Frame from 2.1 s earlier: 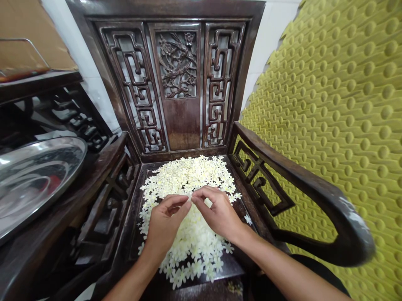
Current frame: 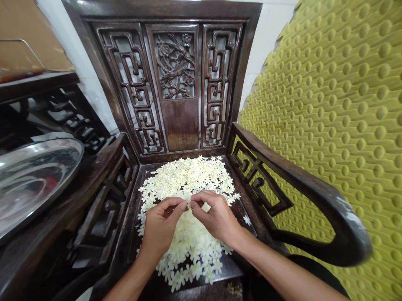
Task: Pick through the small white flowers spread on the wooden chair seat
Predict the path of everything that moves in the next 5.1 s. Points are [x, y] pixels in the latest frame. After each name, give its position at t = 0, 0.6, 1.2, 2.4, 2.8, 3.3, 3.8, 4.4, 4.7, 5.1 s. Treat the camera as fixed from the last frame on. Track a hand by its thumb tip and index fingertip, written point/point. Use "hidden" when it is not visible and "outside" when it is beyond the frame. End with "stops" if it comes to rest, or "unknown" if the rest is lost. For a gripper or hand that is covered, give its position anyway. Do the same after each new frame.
left hand: [186, 204]/[187, 206] [185, 203]/[187, 207] [179, 198]/[177, 202] [188, 204]/[188, 205] [188, 204]/[189, 207] [172, 194]/[168, 191] stops
right hand: [193, 203]/[190, 208] [194, 202]/[191, 208] [198, 197]/[196, 204] [193, 202]/[192, 207] [193, 203]/[192, 207] [204, 195]/[200, 199] [187, 190]/[189, 185] [194, 189]/[193, 190] [185, 192]/[187, 187] [188, 188]/[189, 187]

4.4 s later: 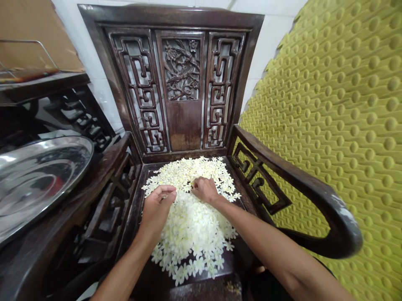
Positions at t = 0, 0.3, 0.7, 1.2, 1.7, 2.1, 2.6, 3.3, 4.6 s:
left hand: [177, 191]/[175, 190] [177, 191]/[176, 190] [175, 190]/[174, 190] [193, 202]/[194, 196] [191, 205]/[196, 203] [200, 207]/[203, 216] [193, 198]/[198, 205] [195, 203]/[198, 210] [196, 202]/[199, 206]
right hand: [196, 188]/[195, 189] [188, 191]/[189, 186] [190, 187]/[192, 186] [193, 195]/[193, 199] [190, 204]/[189, 202] [196, 197]/[200, 209] [201, 186]/[191, 197] [191, 200]/[190, 202] [196, 192]/[196, 207]

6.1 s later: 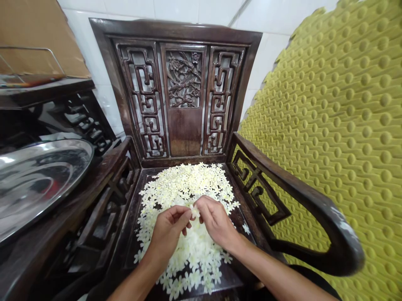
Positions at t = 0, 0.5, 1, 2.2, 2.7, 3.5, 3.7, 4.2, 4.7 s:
small white flower cluster: [195, 212] [189, 206] [189, 208] [195, 213] [190, 206] [191, 211] [193, 215] [190, 208] [191, 207]
left hand: [193, 211]/[193, 217] [188, 207]/[187, 207] [189, 208]/[190, 210] [194, 212]/[196, 218] [191, 210]/[189, 204] [198, 216]/[195, 218] [201, 216]/[197, 221] [193, 210]/[191, 215] [198, 214]/[201, 221]
right hand: [198, 200]/[197, 216] [191, 205]/[192, 204] [191, 210]/[191, 215] [198, 199]/[199, 217] [194, 202]/[194, 208] [196, 206]/[199, 220] [195, 206]/[198, 219] [193, 201]/[195, 213] [198, 207]/[200, 218]

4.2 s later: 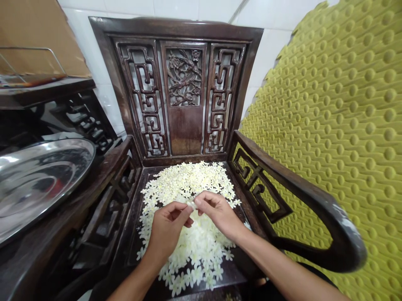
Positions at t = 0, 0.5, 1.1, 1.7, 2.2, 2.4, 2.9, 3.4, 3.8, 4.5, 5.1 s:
small white flower cluster: [192, 206] [193, 205] [195, 204] [188, 205] [192, 204] [186, 199] [189, 203] [192, 204] [181, 198] [184, 199] [190, 203]
left hand: [194, 207]/[192, 213] [199, 211]/[203, 218] [194, 207]/[196, 214] [192, 205]/[194, 205] [193, 207]/[190, 205] [191, 205]/[186, 211] [197, 210]/[191, 217] [189, 203]/[190, 201] [180, 198]/[178, 197] [185, 200]/[181, 197] [194, 207]/[190, 202]
right hand: [194, 199]/[197, 210] [199, 205]/[202, 215] [203, 196]/[199, 211] [191, 207]/[190, 203] [196, 204]/[190, 210] [195, 204]/[193, 198] [196, 207]/[193, 207] [200, 204]/[200, 208] [202, 194]/[203, 199] [201, 198]/[202, 197] [195, 206]/[192, 208]

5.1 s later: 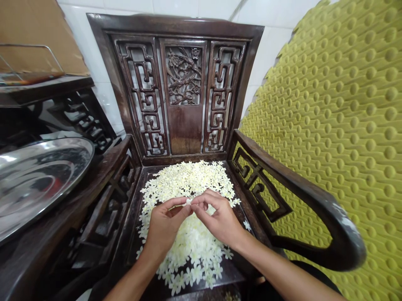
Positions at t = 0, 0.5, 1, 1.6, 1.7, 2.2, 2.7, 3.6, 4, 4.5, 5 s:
small white flower cluster: [189, 202] [190, 202] [190, 201] [183, 200] [183, 199] [190, 202] [181, 197] [190, 201] [191, 202] [183, 197] [187, 200]
left hand: [193, 206]/[190, 201] [194, 206]/[190, 200] [195, 205]/[192, 201] [186, 201]/[180, 200] [184, 200]/[179, 198] [191, 204]/[189, 203] [179, 198]/[177, 196] [190, 203]/[189, 200] [193, 204]/[192, 202] [182, 197]/[180, 197] [188, 200]/[187, 199]
right hand: [194, 205]/[192, 207] [195, 205]/[192, 209] [194, 204]/[192, 210] [200, 204]/[198, 207] [199, 202]/[198, 206] [197, 204]/[196, 209] [201, 200]/[201, 202] [196, 203]/[193, 206] [199, 204]/[198, 209] [201, 200]/[201, 203] [195, 205]/[191, 206]

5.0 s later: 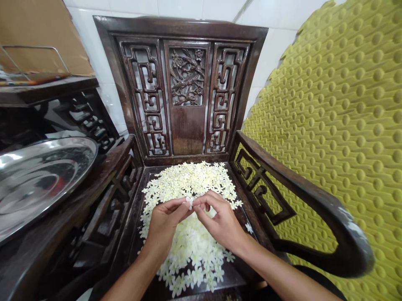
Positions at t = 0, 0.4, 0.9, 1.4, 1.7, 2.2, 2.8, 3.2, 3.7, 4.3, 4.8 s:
left hand: [190, 202]/[190, 201] [193, 204]/[192, 203] [186, 199]/[184, 200] [193, 205]/[193, 204] [196, 207]/[195, 204] [185, 197]/[186, 197] [197, 211]/[199, 194] [198, 208]/[200, 196] [195, 206]/[194, 201] [194, 207]/[192, 203] [191, 206]/[191, 207]
right hand: [198, 207]/[194, 208] [198, 205]/[195, 210] [203, 201]/[203, 204] [198, 206]/[196, 209] [198, 208]/[196, 211] [208, 199]/[205, 199] [198, 203]/[196, 204] [200, 202]/[196, 202] [196, 207]/[192, 207] [196, 207]/[190, 207] [195, 205]/[193, 209]

